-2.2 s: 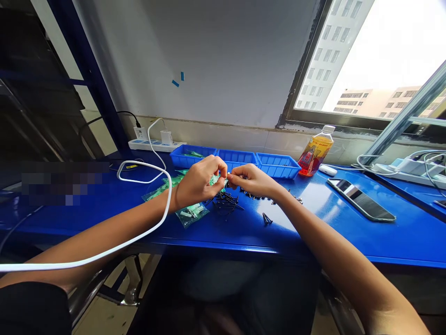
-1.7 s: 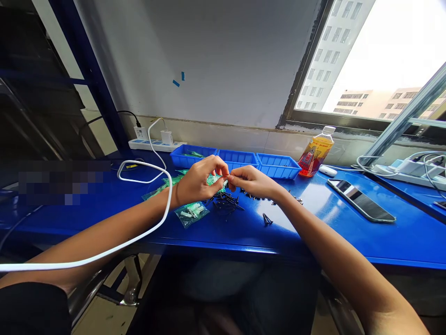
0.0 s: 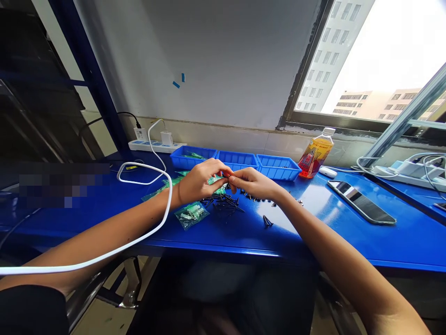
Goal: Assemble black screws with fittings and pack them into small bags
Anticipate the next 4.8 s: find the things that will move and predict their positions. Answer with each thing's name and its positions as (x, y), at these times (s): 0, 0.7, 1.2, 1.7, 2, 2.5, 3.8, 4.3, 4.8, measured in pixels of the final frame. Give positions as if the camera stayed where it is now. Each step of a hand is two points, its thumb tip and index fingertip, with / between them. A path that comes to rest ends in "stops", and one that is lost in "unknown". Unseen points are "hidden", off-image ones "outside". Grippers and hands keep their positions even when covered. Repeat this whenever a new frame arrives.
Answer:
left hand: (228, 179)/(230, 177) (224, 175)/(224, 177) (227, 177)/(224, 177) (225, 177)/(225, 178) (225, 174)/(223, 180) (227, 181)/(225, 179) (227, 182)/(222, 182) stops
right hand: (225, 179)/(233, 193) (226, 179)/(227, 177) (230, 176)/(228, 179) (230, 176)/(230, 183) (228, 178)/(225, 176) (230, 179)/(228, 181) stops

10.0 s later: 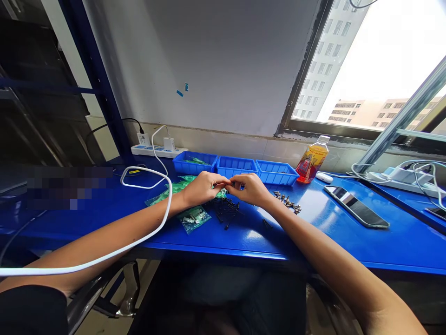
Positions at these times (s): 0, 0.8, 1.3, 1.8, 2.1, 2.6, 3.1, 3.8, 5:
left hand: (225, 186)/(233, 187) (229, 183)/(232, 182) (227, 179)/(225, 181) (224, 180)/(225, 180) (226, 182)/(224, 185) (225, 178)/(225, 180) (228, 178)/(226, 183) stops
right hand: (227, 188)/(227, 189) (228, 183)/(229, 183) (229, 183)/(228, 187) (230, 180)/(228, 183) (228, 182)/(226, 181) (227, 183)/(225, 178) (226, 183)/(226, 181) stops

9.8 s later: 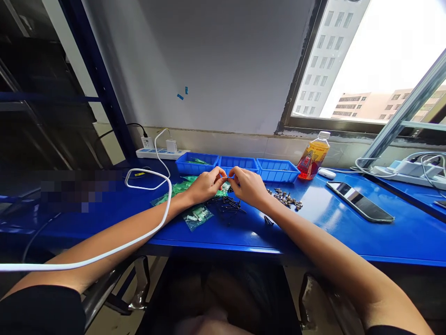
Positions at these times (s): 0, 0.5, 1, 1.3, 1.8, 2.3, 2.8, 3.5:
right hand: (229, 178)/(229, 177) (228, 181)/(226, 179) (228, 180)/(228, 182) (229, 181)/(229, 183) (229, 182)/(228, 184) (230, 178)/(229, 180) (229, 179)/(228, 185) (230, 181)/(231, 189)

